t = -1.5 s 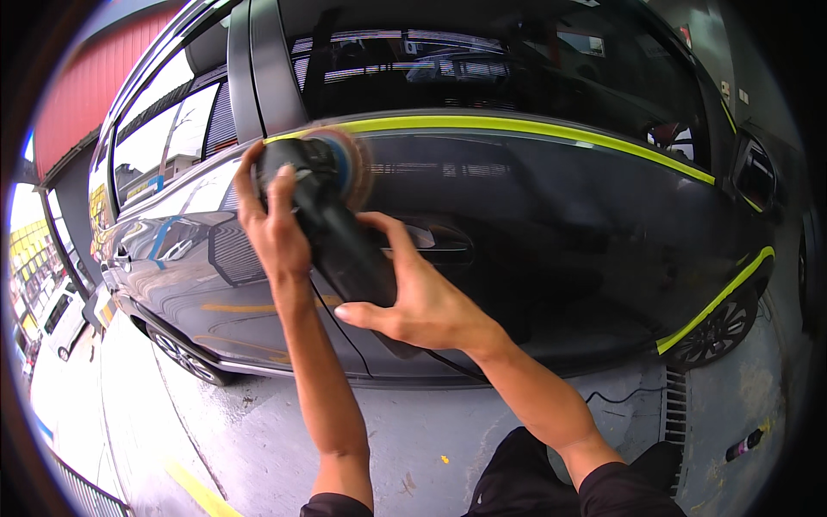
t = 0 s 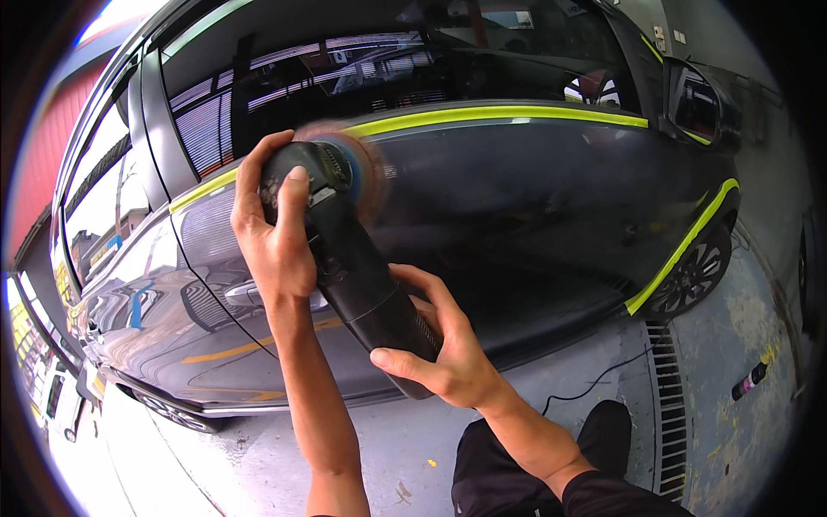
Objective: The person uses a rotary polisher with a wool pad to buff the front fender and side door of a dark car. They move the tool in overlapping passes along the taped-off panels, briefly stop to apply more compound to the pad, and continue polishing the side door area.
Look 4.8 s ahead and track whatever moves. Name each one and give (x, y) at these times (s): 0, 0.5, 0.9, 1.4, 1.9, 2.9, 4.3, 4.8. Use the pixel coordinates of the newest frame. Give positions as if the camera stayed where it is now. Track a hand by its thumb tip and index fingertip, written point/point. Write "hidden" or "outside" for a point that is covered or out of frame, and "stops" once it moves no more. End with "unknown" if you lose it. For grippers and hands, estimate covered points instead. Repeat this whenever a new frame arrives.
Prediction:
black rotary polisher with wool pad: (349, 258) (493, 233) (592, 217) (634, 217) (607, 229) (479, 253) (440, 255) (405, 257)
left hand: (299, 174)/(290, 141) (469, 148)/(439, 114) (588, 151)/(566, 116) (655, 170)/(643, 137) (634, 185)/(626, 150) (463, 194)/(448, 151) (413, 179)/(401, 138) (358, 188)/(345, 151)
right hand: (376, 358)/(390, 272) (515, 329)/(510, 255) (600, 301)/(588, 245) (638, 281)/(617, 249) (608, 304)/(586, 276) (483, 351)/(484, 283) (449, 360)/(470, 271) (425, 363)/(439, 279)

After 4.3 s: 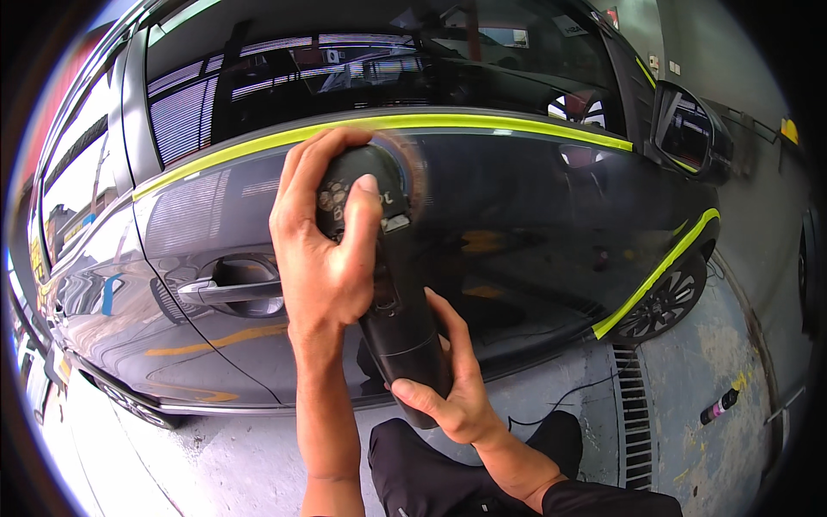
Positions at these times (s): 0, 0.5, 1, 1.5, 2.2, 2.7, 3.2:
black rotary polisher with wool pad: (390, 271) (353, 270) (469, 264) (487, 252) (360, 271) (281, 289) (210, 292)
left hand: (365, 185)/(359, 140) (305, 192)/(299, 149) (464, 173)/(446, 130) (501, 168)/(479, 125) (374, 169)/(390, 142) (276, 198)/(292, 176) (188, 218)/(200, 195)
right hand: (395, 384)/(426, 289) (369, 386)/(392, 295) (479, 358)/(491, 285) (502, 344)/(506, 276) (369, 363)/(396, 304) (289, 378)/(318, 331) (223, 378)/(256, 336)

